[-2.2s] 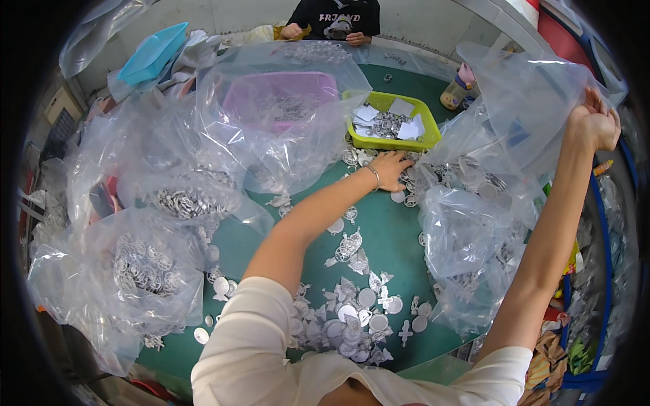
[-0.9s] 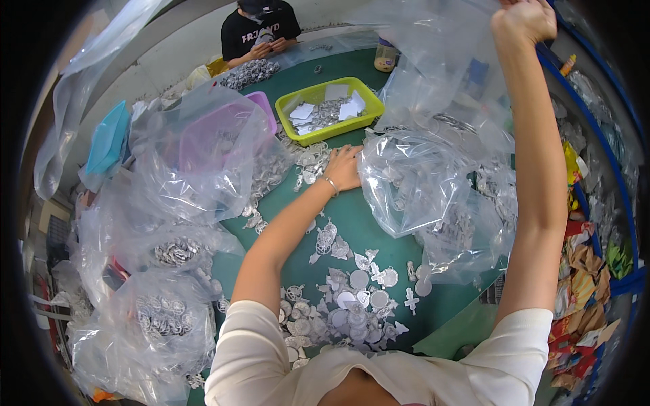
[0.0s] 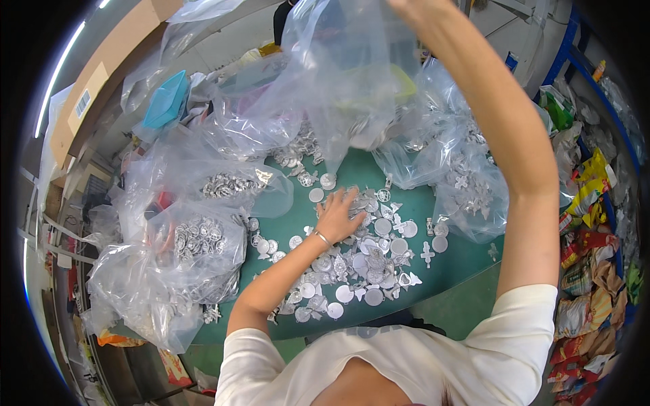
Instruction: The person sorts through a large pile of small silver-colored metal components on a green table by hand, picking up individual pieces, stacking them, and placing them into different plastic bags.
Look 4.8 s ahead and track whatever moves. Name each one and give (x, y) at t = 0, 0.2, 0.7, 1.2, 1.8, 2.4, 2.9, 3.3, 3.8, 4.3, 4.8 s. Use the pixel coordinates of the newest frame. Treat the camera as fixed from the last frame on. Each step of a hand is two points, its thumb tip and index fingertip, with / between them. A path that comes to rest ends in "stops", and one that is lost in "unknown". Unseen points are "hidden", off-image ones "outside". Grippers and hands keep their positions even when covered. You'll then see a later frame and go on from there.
clear plastic bag with a few metal discs: (345, 81) (316, 104) (350, 94) (375, 97) stops
empty clear plastic bag: (421, 142) (421, 142) (421, 142) (421, 142) (434, 117) (449, 166) (441, 178) (411, 173) (415, 186) (439, 138) (457, 145)
left hand: (365, 212)/(351, 183) (340, 165)/(284, 149) (328, 83)/(330, 77) (349, 108)/(319, 98) (408, 155)/(401, 142) (414, 144)/(418, 126) (396, 155)/(400, 142) (394, 145)/(389, 123) (360, 229)/(326, 199) (241, 230)/(243, 231) (325, 260)/(321, 242)
right hand: outside outside (382, 20)/(375, 22) (405, 119)/(430, 107) (481, 133)/(476, 135) (494, 160)/(488, 154) (455, 213)/(456, 189) (433, 224)/(419, 209) (428, 239)/(410, 196) (485, 90)/(482, 89) (439, 151)/(436, 146)

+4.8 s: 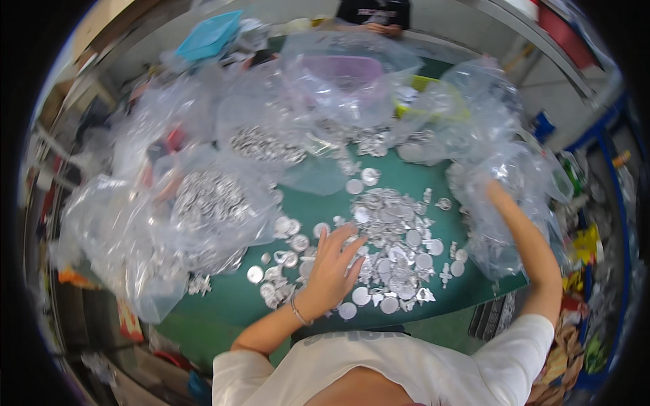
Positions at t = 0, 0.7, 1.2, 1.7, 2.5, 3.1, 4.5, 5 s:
empty clear plastic bag: (503, 188) (486, 189) (490, 231) (474, 290) (411, 315) (406, 306) (292, 295) (285, 300)
small handful of silver charms: hidden hidden hidden hidden (357, 271) (368, 271) (344, 178) hidden
left hand: (360, 260)/(366, 240) (463, 238)/(440, 194) (528, 254)/(536, 245) (525, 226)/(533, 221) (476, 383)/(501, 372) (443, 385)/(482, 370) (224, 302)/(231, 304) (226, 306)/(230, 309)
right hand: (473, 184)/(471, 177) (470, 174)/(473, 168) (457, 187)/(444, 190) (434, 326)/(420, 316) (384, 247)/(343, 249) (364, 245)/(355, 248) (331, 151)/(325, 158) (283, 118)/(284, 117)

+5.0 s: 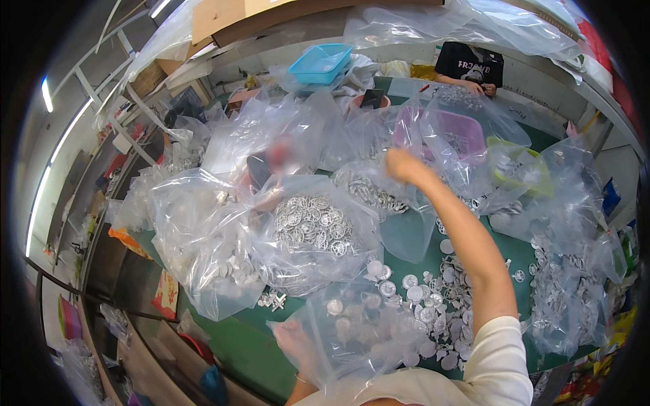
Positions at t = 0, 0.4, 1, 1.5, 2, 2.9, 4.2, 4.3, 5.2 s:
empty clear plastic bag: (350, 335) (356, 343) (353, 348) (341, 352) (342, 353) (374, 332) (256, 133) (255, 135) (244, 149)
clear plastic bag with small metal charms: (378, 183) (372, 179) (382, 172) (390, 179) stops
left hand: (290, 325)/(293, 330) (282, 330)/(291, 333) (288, 330)/(291, 331) (288, 324)/(293, 328) (284, 328)/(289, 331) (284, 321)/(294, 323) (187, 147)/(190, 144) (192, 148)/(194, 147) (246, 106)/(222, 96)
right hand: (393, 166)/(393, 164) (398, 174)/(397, 168) (366, 194)/(357, 176) (404, 152)/(397, 151) (425, 156)/(408, 147) (407, 283)/(398, 211) (439, 283)/(429, 256) (443, 290)/(436, 266) (427, 292)/(421, 281)

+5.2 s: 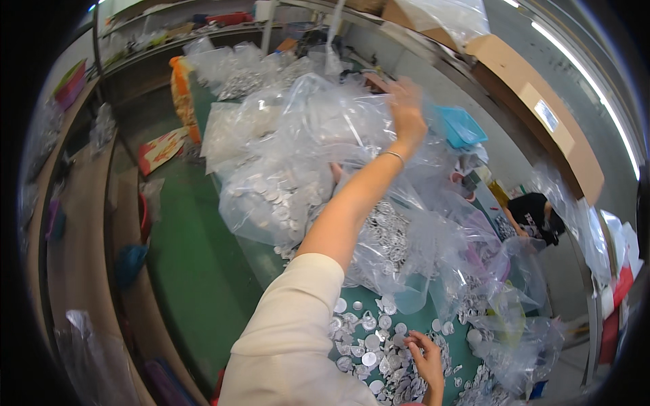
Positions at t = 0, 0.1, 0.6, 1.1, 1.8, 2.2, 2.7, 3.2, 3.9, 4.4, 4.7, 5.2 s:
empty clear plastic bag: (355, 122) (380, 132) stops
pile of silver metal discs and charms: (381, 353) (381, 353) (381, 353) (381, 353) (381, 353) (381, 353) (394, 362) (406, 368) (413, 373) stops
left hand: (419, 109)/(415, 84) (431, 147)/(438, 134) (433, 188)/(440, 181) (284, 174)/(287, 158) (329, 317)/(344, 310) (338, 359)/(354, 333) (357, 351)/(373, 339) (381, 349)/(401, 343) (419, 358)/(435, 355) (402, 341)/(417, 343) (387, 323)/(396, 320) (387, 314)/(390, 299)
right hand: (410, 344)/(411, 334) (409, 347)/(411, 336) (404, 357)/(404, 350) (388, 363)/(387, 358) (371, 359)/(380, 342) (376, 368)/(384, 356) (395, 384)/(407, 374) (409, 352)/(433, 346) (403, 371)/(423, 364) (382, 376)/(396, 365) (401, 384)/(411, 376) (400, 360)/(417, 343)

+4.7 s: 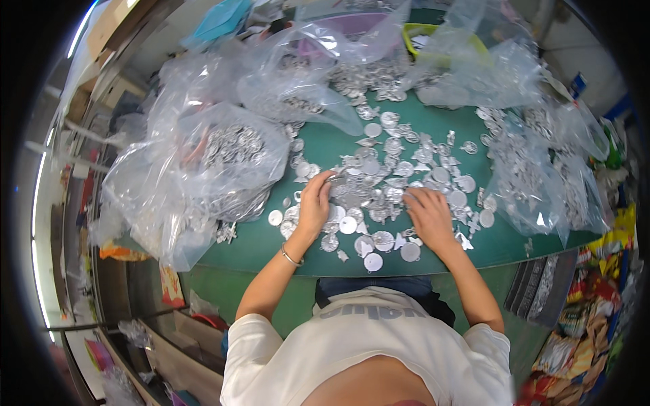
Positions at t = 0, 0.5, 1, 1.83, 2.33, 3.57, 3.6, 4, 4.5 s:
pile of silver metal discs and charms: (381, 193) (370, 199) (341, 198) stops
handful of silver openwork ring pendants: hidden (304, 184) (319, 173) (347, 218) (366, 247) (336, 247) (337, 248) (335, 244) hidden
left hand: (328, 185)/(330, 174) (317, 180)/(309, 167) (324, 178)/(319, 158) (318, 216)/(314, 202) (366, 231)/(380, 229) (332, 229)/(347, 222) (332, 228)/(348, 222) (346, 236)/(354, 225) (316, 241)/(305, 227)
right hand: (412, 211)/(407, 196) (378, 195)/(366, 169) (411, 175)/(410, 169) (376, 187)/(376, 181) (382, 222)/(382, 211) (348, 190)/(346, 179) (349, 190)/(346, 180) (386, 229)/(386, 217) (396, 229)/(396, 219)

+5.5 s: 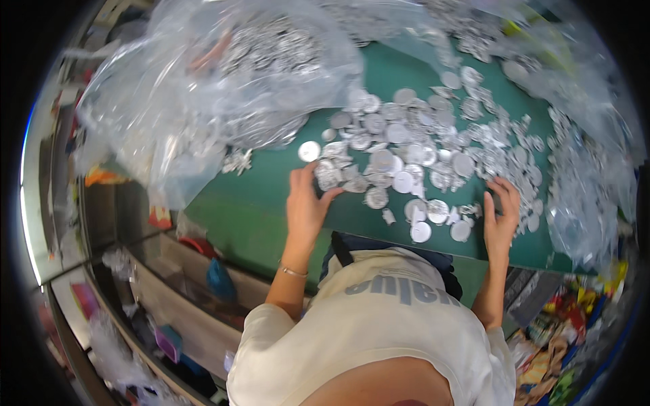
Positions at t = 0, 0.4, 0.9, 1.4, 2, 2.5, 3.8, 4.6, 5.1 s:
pile of silver metal discs and charms: (418, 157) (450, 158) stops
handful of silver openwork ring pendants: hidden hidden hidden hidden (447, 111) hidden (417, 115) (423, 148) (405, 158)
left hand: (336, 190)/(318, 165) (386, 156)/(391, 135) (480, 160)/(483, 146) (464, 131)/(470, 124) (459, 94)/(462, 101) (463, 118)/(460, 100) (431, 108)/(434, 92) (425, 110)/(448, 122) (403, 134)/(416, 138)
right hand: (488, 197)/(491, 185) (457, 185)/(479, 163) (506, 197)/(514, 189) (530, 181)/(542, 170) (507, 130)/(514, 123) (475, 109)/(483, 105) (476, 110)/(476, 103) (424, 152)/(430, 131) (446, 145)/(443, 125)

